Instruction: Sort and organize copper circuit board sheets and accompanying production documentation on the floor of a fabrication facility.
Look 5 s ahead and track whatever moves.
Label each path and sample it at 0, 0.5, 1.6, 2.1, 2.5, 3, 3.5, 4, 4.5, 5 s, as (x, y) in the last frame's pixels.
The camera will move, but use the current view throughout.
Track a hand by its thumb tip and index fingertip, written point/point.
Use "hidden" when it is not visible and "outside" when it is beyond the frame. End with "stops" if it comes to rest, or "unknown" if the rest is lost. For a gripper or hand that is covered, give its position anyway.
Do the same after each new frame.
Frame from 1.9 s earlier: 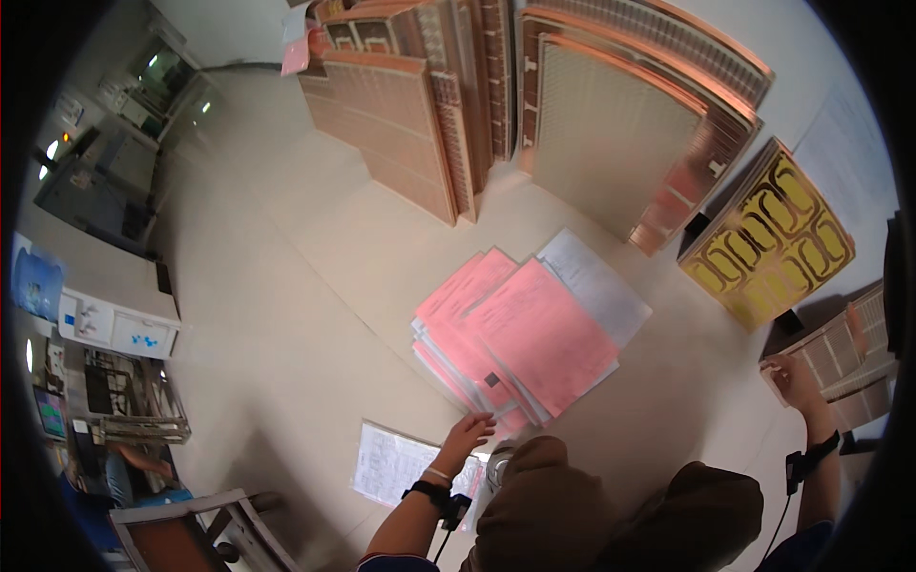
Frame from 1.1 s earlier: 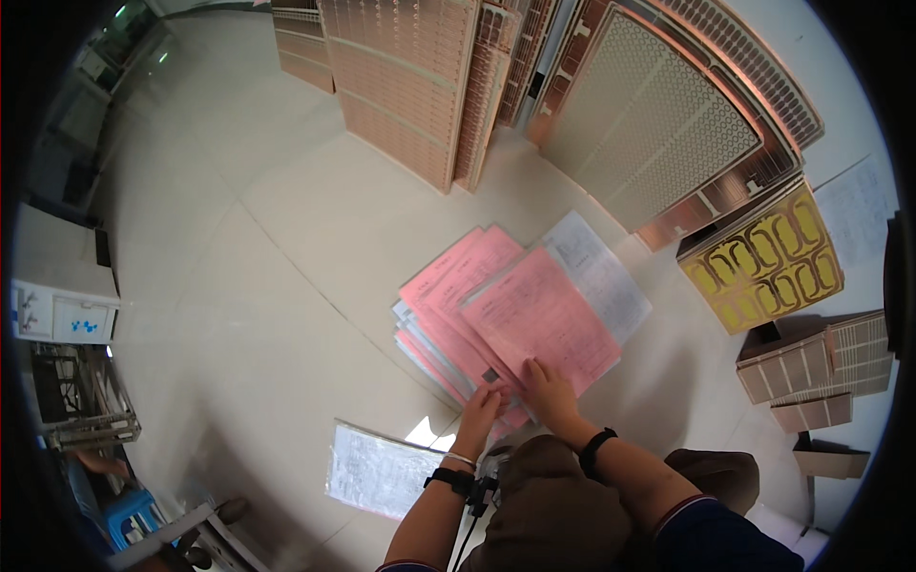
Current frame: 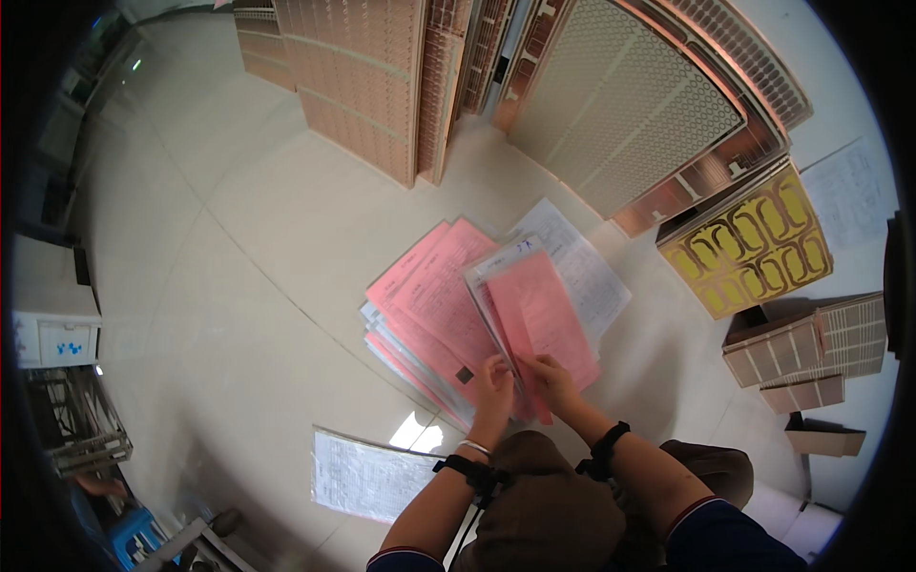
pink document in plastic sleeve: (544, 326) (549, 322) (575, 322) (565, 319) (573, 317) (578, 321) (575, 327) (577, 338) (577, 336) (556, 335)
white document with blue mark: (495, 293) (506, 290) (552, 257) (543, 244) (545, 239) (547, 241) (546, 252) (549, 256) (552, 260) (554, 264)
white document in plastic sleeve: (469, 314) (477, 311) (503, 313) (524, 300) hidden hidden hidden hidden hidden hidden
pink production form: (447, 293) (447, 293) (447, 293) (464, 308) (522, 287) (523, 291) (521, 300) (539, 312) (551, 303) (517, 297)
pink production form: hidden hidden hidden hidden (480, 320) (485, 330) (494, 322) (526, 326) (533, 315) (505, 317)
white printed sheet: hidden hidden hidden hidden hidden hidden (455, 324) (479, 321) (462, 331) (389, 333)
left hand: (507, 372)/(501, 356) (505, 366)/(494, 354) (495, 358)/(496, 353) (479, 366)/(475, 356) (525, 356)/(530, 351) (470, 363)/(457, 350) (492, 358)/(489, 352) (509, 359)/(503, 354) (436, 362)/(428, 362) (334, 384)/(322, 375)
right hand: (533, 377)/(522, 358) (513, 392)/(519, 361) (543, 373)/(542, 351) (542, 359)/(536, 344) (535, 361)/(535, 352) (547, 361)/(551, 359) (544, 371)/(549, 368) (544, 375)/(551, 376) (550, 368)/(560, 371) (530, 394)/(524, 368)

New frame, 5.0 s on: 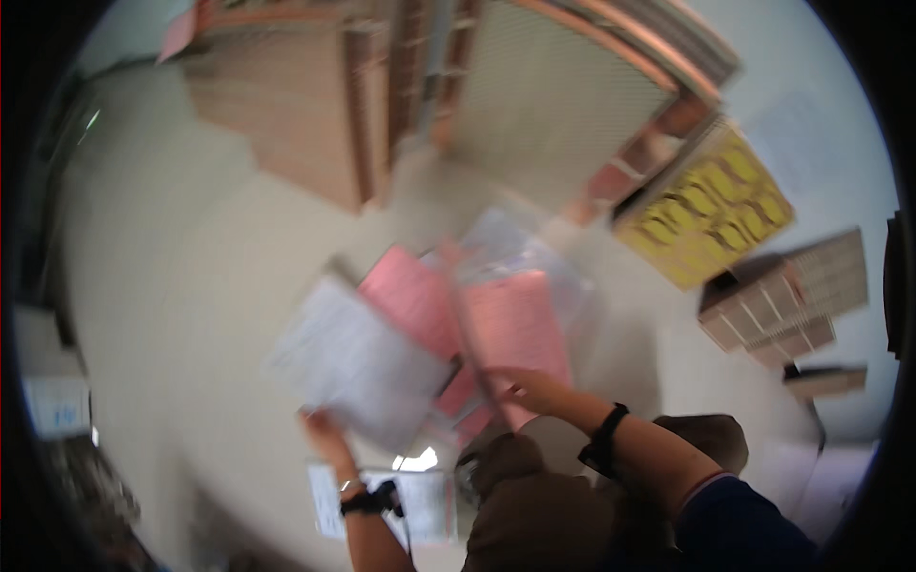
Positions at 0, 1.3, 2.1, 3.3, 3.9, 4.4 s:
white printed sheet: (358, 363) (833, 318) (844, 329) (763, 364) (710, 295) hidden
stack of small copper boards: (753, 309) (753, 309) (759, 290) (742, 347) (685, 276) hidden
left hand: (313, 420)/(301, 414) (760, 316)/(751, 310) (768, 294)/(755, 284) (746, 352)/(756, 331) (699, 315)/(690, 288) (606, 551)/(603, 538)
right hand: (502, 399)/(492, 375) (844, 366)/(840, 366) (848, 337)/(850, 327) (777, 368)/(781, 361) (735, 299)/(735, 282) unknown

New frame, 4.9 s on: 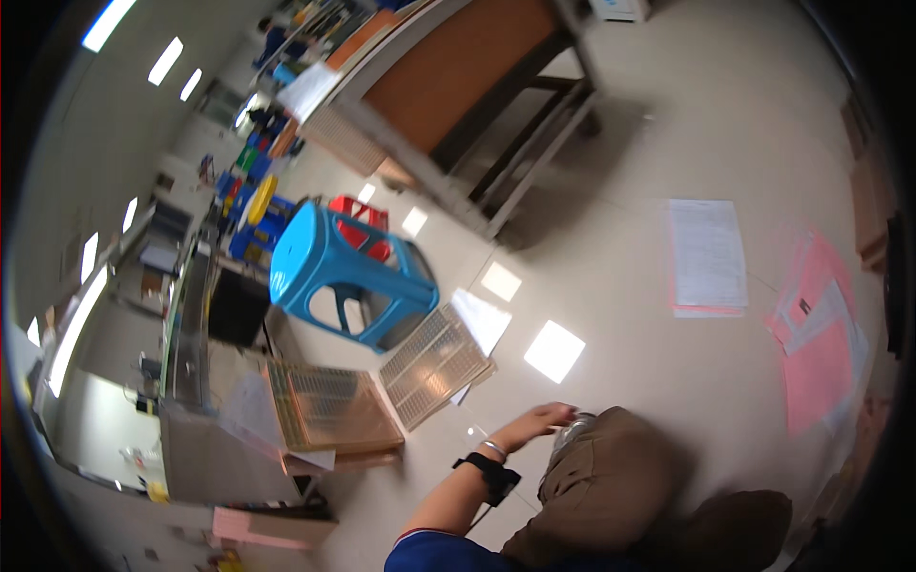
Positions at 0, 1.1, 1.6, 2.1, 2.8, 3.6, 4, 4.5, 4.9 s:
pink document in plastic sleeve: (819, 375) (819, 375) (819, 375) (819, 375) (819, 375) (819, 375) (819, 375) (813, 372) (830, 347)
perforated copper boards with white sheet: (435, 365) (405, 373) (398, 373) (336, 383) (323, 407) hidden hidden hidden hidden
left hand: (542, 410)/(557, 413) (466, 432)/(451, 419) (464, 423)/(444, 414) (435, 416)/(417, 404) (393, 434)/(399, 442) (370, 329)/(389, 317) (553, 326)/(633, 335) (781, 269)/(777, 267) (642, 161)/(637, 169)
right hand: (854, 386)/(859, 364) (514, 360)/(536, 349) (509, 355)/(515, 356) (420, 387)/(427, 384) (422, 375)/(422, 370) (685, 289)/(688, 273) (807, 497)/(811, 489) (796, 413)/(805, 426) (817, 392)/(826, 419)

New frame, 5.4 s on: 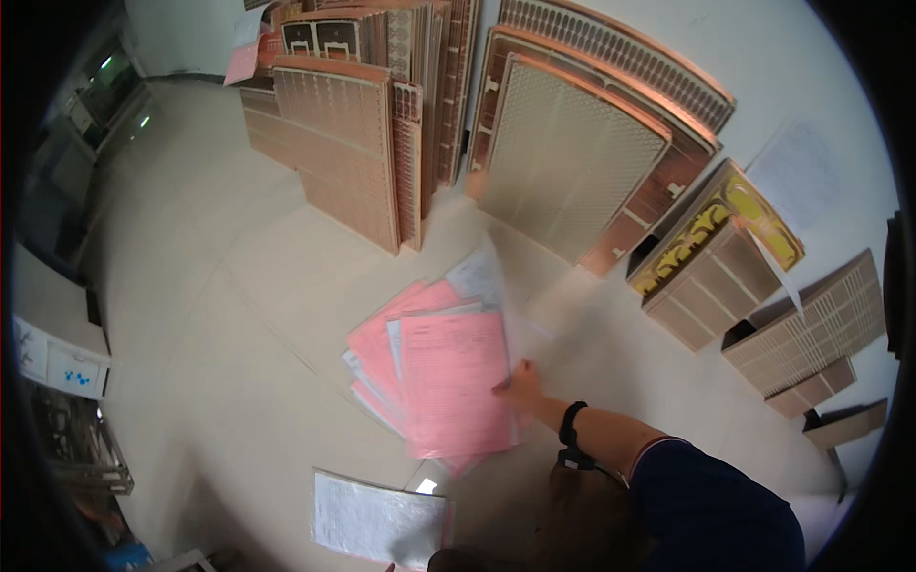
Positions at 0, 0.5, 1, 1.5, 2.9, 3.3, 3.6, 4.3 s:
pink document in plastic sleeve: (457, 385) (438, 398) stops
ring-patterned copper board: (565, 160) (565, 160) (565, 160) (554, 168) (514, 241) (370, 342) (332, 358) (324, 361)
white form in clear sleeve: (479, 283) (508, 319) stops
left hand: outside/(395, 566) (398, 545)/(383, 525) (400, 530)/(383, 514) (401, 561)/(381, 553) (376, 525)/(372, 506) (331, 527)/(315, 500) (299, 528)/(283, 504) (291, 523)/(277, 501)
right hand: (494, 389)/(519, 356) (636, 346)/(640, 329) (698, 364)/(691, 358) (652, 166)/(649, 145) (720, 226)/(690, 220) (553, 278)/(522, 278) (469, 286)/(436, 269) (433, 302)/(399, 289)

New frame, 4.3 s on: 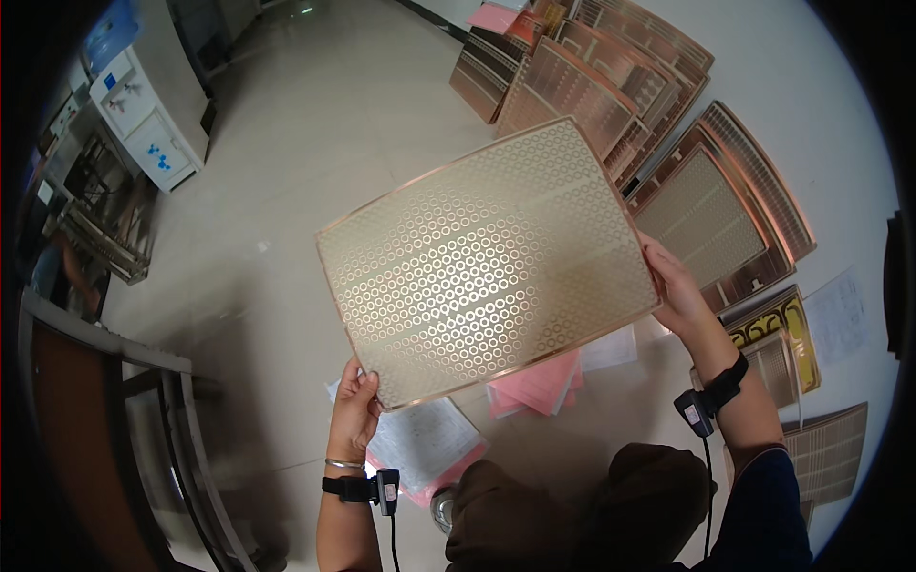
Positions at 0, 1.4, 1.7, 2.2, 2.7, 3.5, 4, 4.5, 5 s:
pink document in plastic sleeve: (540, 386) (540, 386) (572, 311) (607, 299) (614, 311) (615, 325) (595, 304) (595, 312) (611, 326)
white document with blue mark: hidden (554, 277) (550, 274) (558, 290) (577, 273) (610, 313) (571, 286) (576, 287) (595, 318)
white document in plastic sleeve: hidden (541, 283) (541, 283) (541, 283) (541, 283) (552, 317) (556, 290) (555, 289) (567, 306)
ring-patterned copper board: (487, 265) (703, 256) stops
left hand: (375, 374)/(372, 348) (351, 392)/(356, 382) (486, 443)/(486, 443) (567, 460)/(579, 471) (536, 443)/(541, 459) (499, 344)/(491, 331) (501, 339)/(499, 334) (512, 359)/(511, 360) (521, 363)/(519, 363)
right hand: (652, 244)/(624, 231) (736, 259)/(744, 239) (560, 349)/(570, 353) (597, 347)/(593, 348) (596, 346)/(591, 348) (632, 367)/(627, 367) (607, 356)/(599, 350) (601, 362)/(593, 356) (605, 363)/(596, 357)

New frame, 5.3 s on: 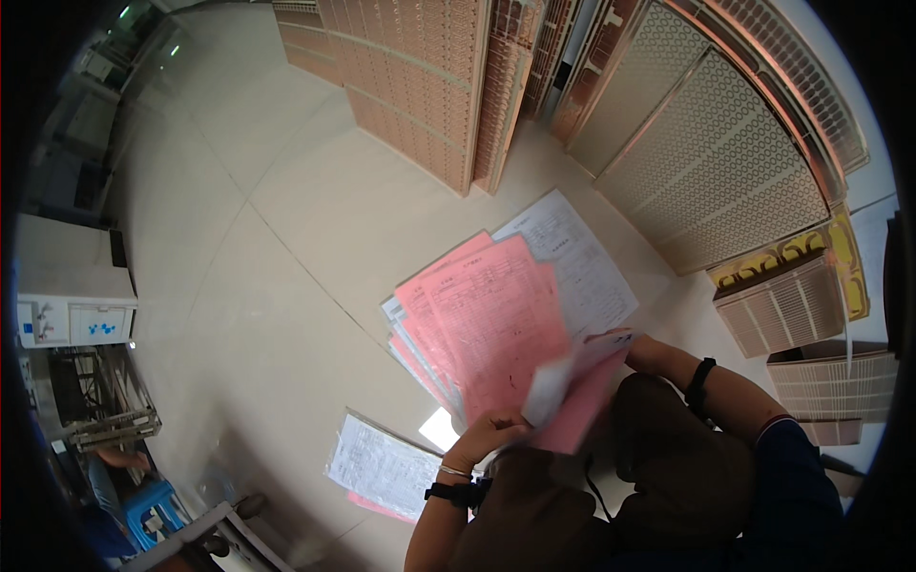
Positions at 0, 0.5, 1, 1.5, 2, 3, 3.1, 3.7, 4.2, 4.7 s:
pink document in plastic sleeve: (584, 406) (589, 427) (590, 440) hidden hidden hidden hidden (577, 424) stops
white document with blue mark: (590, 357) (581, 401) (590, 406) (595, 400) (584, 406) (585, 403) (588, 401) (583, 387) stops
white document in plastic sleeve: (552, 386) (567, 398) (580, 397) (581, 390) hidden hidden hidden (570, 370) (571, 370) (572, 377)
pink production form: (495, 322) (495, 327) (502, 324) (514, 333) (578, 386) (585, 386) (588, 387) (574, 357) stops
pink production form: (547, 293) (547, 293) (547, 293) (547, 293) (547, 293) (571, 393) (574, 395) (557, 363) (558, 359) (562, 368)
pink form with dark sample: (419, 303) (419, 303) (419, 303) (419, 303) (419, 303) (419, 303) (419, 303) (484, 326) (491, 321) (568, 351)
left hand: (523, 428)/(523, 431) (480, 382)/(485, 382) (489, 372)/(452, 355) (489, 384)/(482, 368) (487, 386)/(482, 370) (520, 423)/(528, 413) (522, 431)/(532, 413) (484, 376)/(453, 363) (488, 375)/(456, 358) (508, 394)/(514, 384)
right hand: (600, 345)/(586, 342) (605, 352)/(595, 349) (624, 345)/(613, 340) (627, 345)/(617, 340) (629, 358)/(620, 352) stops

